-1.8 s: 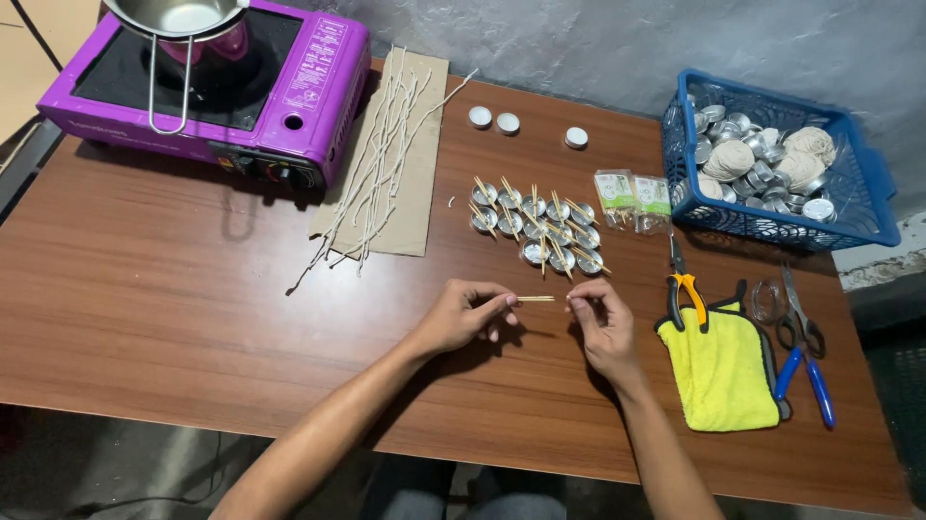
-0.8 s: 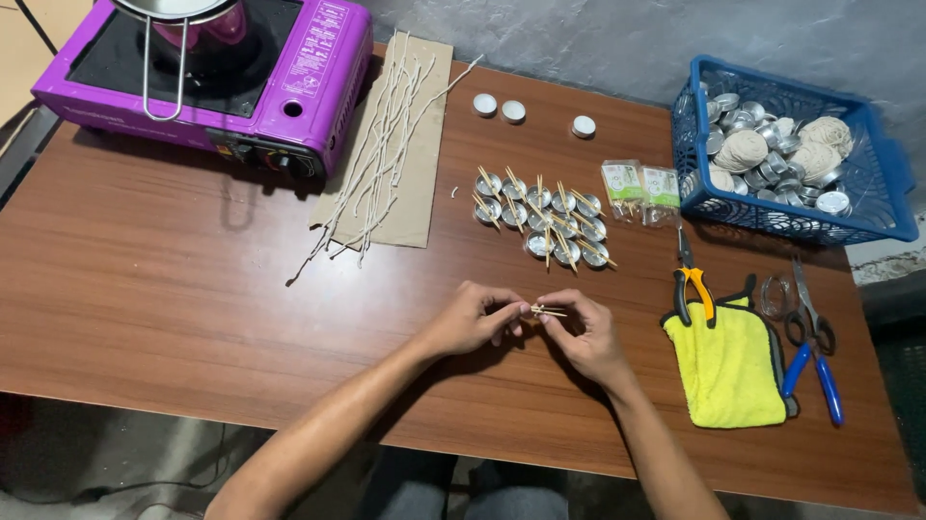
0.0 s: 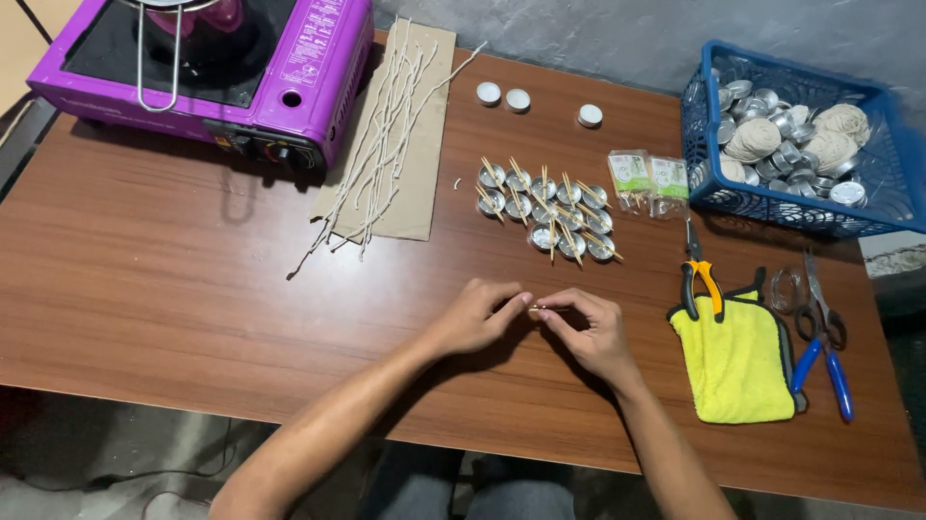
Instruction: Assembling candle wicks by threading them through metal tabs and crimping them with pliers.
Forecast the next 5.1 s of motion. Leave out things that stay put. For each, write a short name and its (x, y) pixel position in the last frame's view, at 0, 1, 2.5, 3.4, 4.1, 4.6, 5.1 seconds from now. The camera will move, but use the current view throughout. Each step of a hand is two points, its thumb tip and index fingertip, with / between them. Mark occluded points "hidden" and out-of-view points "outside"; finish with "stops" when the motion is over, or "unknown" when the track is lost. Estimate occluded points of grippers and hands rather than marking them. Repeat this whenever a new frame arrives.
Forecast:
left hand: (532, 294)/(521, 317) (495, 292)/(507, 290) (522, 319)/(528, 313) (525, 307)/(517, 321) (516, 314)/(523, 311) (524, 319)/(530, 320) (511, 302)/(511, 306)
right hand: (539, 311)/(535, 305) (544, 310)/(540, 301) (545, 313)/(535, 304) (541, 311)/(535, 307) (546, 311)/(540, 306) (544, 314)/(539, 309) (634, 269)/(631, 261)

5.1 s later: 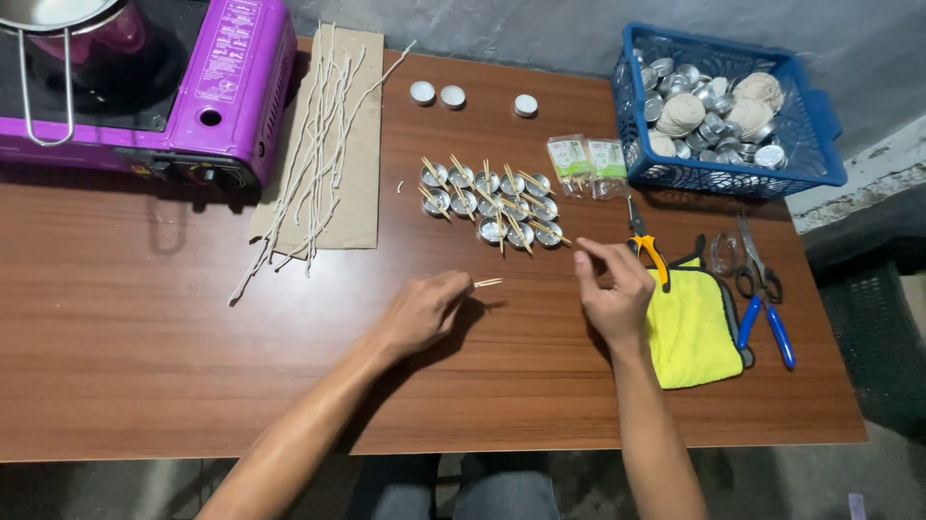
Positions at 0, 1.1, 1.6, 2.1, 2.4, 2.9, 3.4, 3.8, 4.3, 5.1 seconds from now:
pair of wooden toothpicks with short wick: (486, 283) (482, 279) (496, 285) (500, 292) (505, 296) (502, 301) (502, 304) (509, 307) (512, 308) (514, 326)
coil of thin metal wire: (723, 256) hidden (697, 284) (684, 292) (667, 302) (659, 306) stops
left hand: (465, 297)/(466, 301) (462, 293)/(456, 300) (480, 296)/(473, 307) (481, 310)/(482, 310) (485, 314)/(488, 312) (486, 316)/(490, 315) (484, 316)/(491, 314) (485, 317)/(494, 313) (489, 313)/(495, 317) (494, 327)/(501, 331)
right hand: (579, 250)/(575, 242) (705, 226)/(706, 221) (589, 293)/(582, 291) (544, 299)/(537, 288) (523, 305)/(517, 295) (515, 306)/(511, 302) (510, 314)/(502, 300) (505, 318)/(501, 300) (507, 316)/(503, 303) (514, 320)/(503, 317)

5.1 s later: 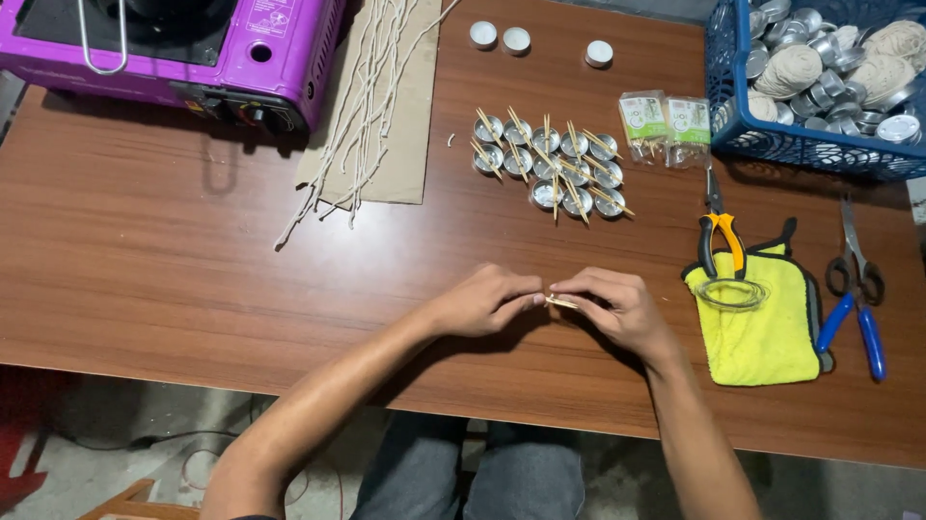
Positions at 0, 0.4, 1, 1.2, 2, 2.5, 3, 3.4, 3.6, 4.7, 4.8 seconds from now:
pair of wooden toothpicks with short wick: (560, 302) (561, 306) (556, 297) (556, 297) (558, 312) (556, 305) (562, 299) (564, 307) (564, 313) (564, 320) (562, 320)
coil of thin metal wire: (731, 295) (733, 307) (735, 310) (741, 320) (744, 346) stops
left hand: (538, 300)/(545, 306) (537, 305)/(552, 304) (540, 300)/(546, 303) (542, 299)/(547, 302) (542, 315)/(546, 313) (542, 310)/(548, 305) (544, 303)/(551, 299) (546, 309)/(547, 309) (544, 316)/(545, 314) (546, 326)/(546, 321) (546, 325)/(545, 320)
right hand: (560, 295)/(549, 291) (570, 297)/(562, 295) (563, 300)/(560, 296) (563, 298)/(562, 296) (562, 312)/(565, 310) (565, 301)/(563, 301) (557, 303)/(561, 296) (562, 311)/(567, 304) (565, 319)/(562, 310) (571, 323)/(565, 320) (568, 325)/(563, 320)

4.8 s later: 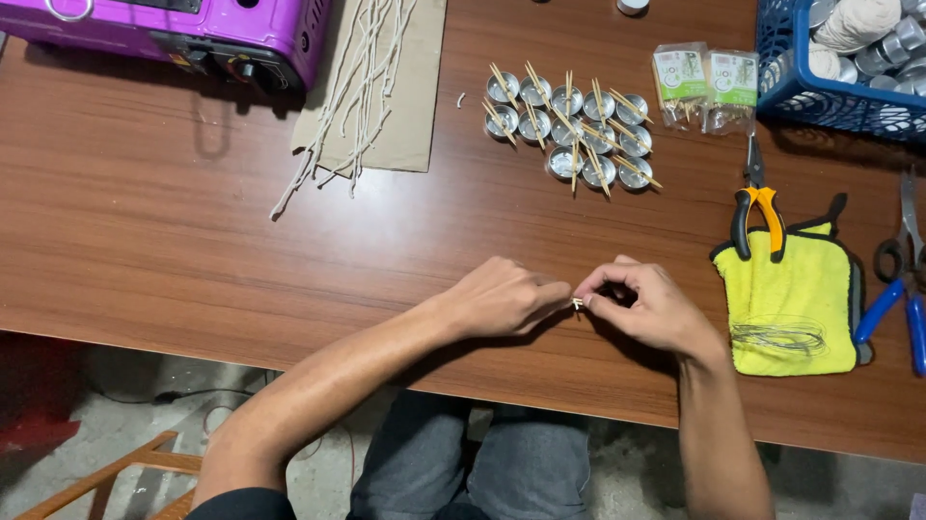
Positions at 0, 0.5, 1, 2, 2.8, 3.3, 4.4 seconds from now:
pair of wooden toothpicks with short wick: (577, 302) (575, 301) (581, 290) (574, 283) (575, 274) (572, 277) (576, 259)
coil of thin metal wire: (777, 339) (779, 339) (775, 339) (775, 341) (759, 357) stops
left hand: (560, 307)/(559, 302) (557, 305)/(555, 302) (558, 296)/(568, 287) (559, 290)/(559, 288) (559, 279)/(543, 292) (560, 283)/(546, 293) (560, 262)/(545, 282)
right hand: (583, 307)/(578, 302) (582, 300)/(576, 298) (576, 295)/(580, 284) (578, 285)/(581, 284) (581, 282)/(581, 281) (578, 278)/(578, 278) (578, 274)/(575, 269)

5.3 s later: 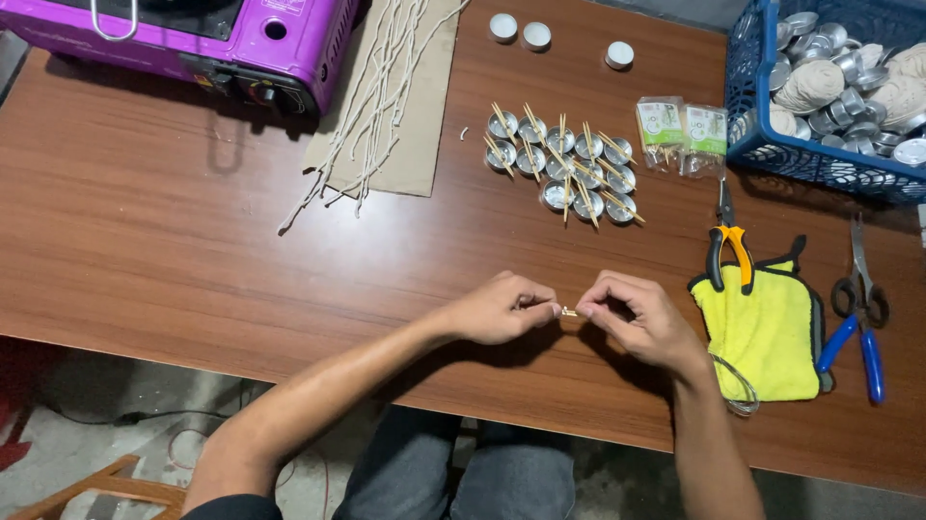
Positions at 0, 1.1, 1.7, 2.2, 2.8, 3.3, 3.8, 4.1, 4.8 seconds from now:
pair of wooden toothpicks with short wick: (569, 312) (578, 322) (572, 283) (569, 239) stops
coil of thin metal wire: (734, 386) (729, 387) (719, 383) (681, 370) stops
blue-handled wire cutters: (855, 348) (855, 348) (855, 348) (855, 348) (838, 344) (881, 354) (664, 317) (610, 289) (603, 287)
left hand: (555, 313)/(535, 329) (564, 320)/(552, 339) (551, 286)/(551, 309) (548, 242)/(544, 261) (551, 241)/(533, 267) (549, 243)/(526, 268) (548, 251)/(544, 269) stops
right hand: (581, 308)/(583, 312) (588, 308)/(583, 316) (578, 316)/(569, 302) (716, 247)/(740, 257) (824, 318)/(855, 344) (875, 355)/(894, 394) (647, 330)/(661, 318) (592, 302)/(610, 297) (590, 299)/(605, 298)

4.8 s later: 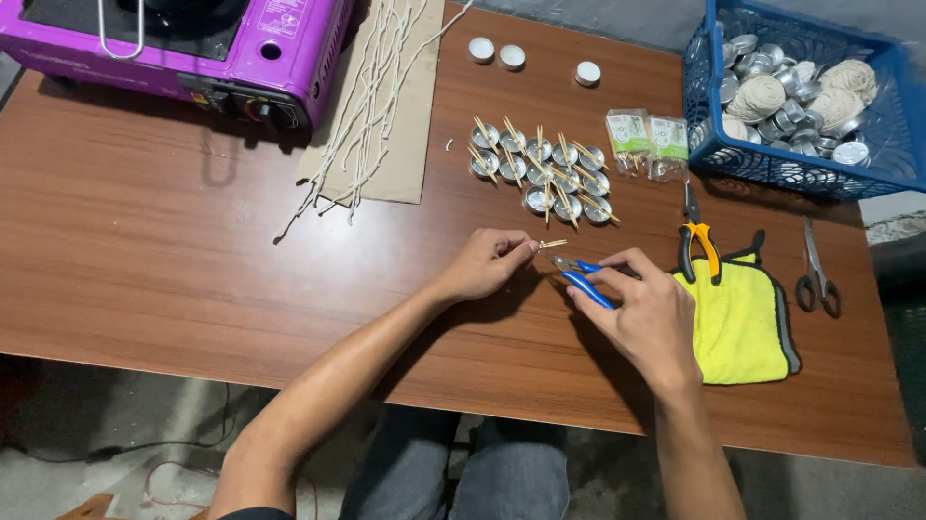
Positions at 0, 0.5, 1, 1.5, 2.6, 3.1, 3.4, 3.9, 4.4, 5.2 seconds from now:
pair of wooden toothpicks with short wick: (551, 244) (552, 243) (553, 246) (550, 239) (547, 235) (547, 237) (548, 238) (551, 252) (546, 259) (551, 272)
coil of thin metal wire: (661, 353) (661, 353) (661, 353) (661, 353) (661, 353) (672, 339) (846, 301) (810, 263) (812, 287) (812, 287)
blue-handled wire cutters: (586, 277) (583, 277) (581, 275) (586, 278) (768, 272) (767, 287) stops
left hand: (533, 248)/(529, 268) (533, 246)/(528, 268) (533, 249)/(528, 269) (531, 244)/(526, 265) (532, 238)/(516, 264) (529, 241)/(524, 265) (532, 240)/(515, 267) (537, 250)/(518, 275) (536, 256)/(520, 278) (539, 272)/(519, 290)
right hand: (574, 292)/(588, 290) (575, 291)/(590, 289) (572, 288)/(600, 297) (577, 287)/(608, 300) (755, 273)/(781, 283) (655, 337)/(668, 317) (823, 290)/(846, 281) (791, 248)/(812, 236) (552, 269)/(555, 261) (551, 278)/(556, 277)

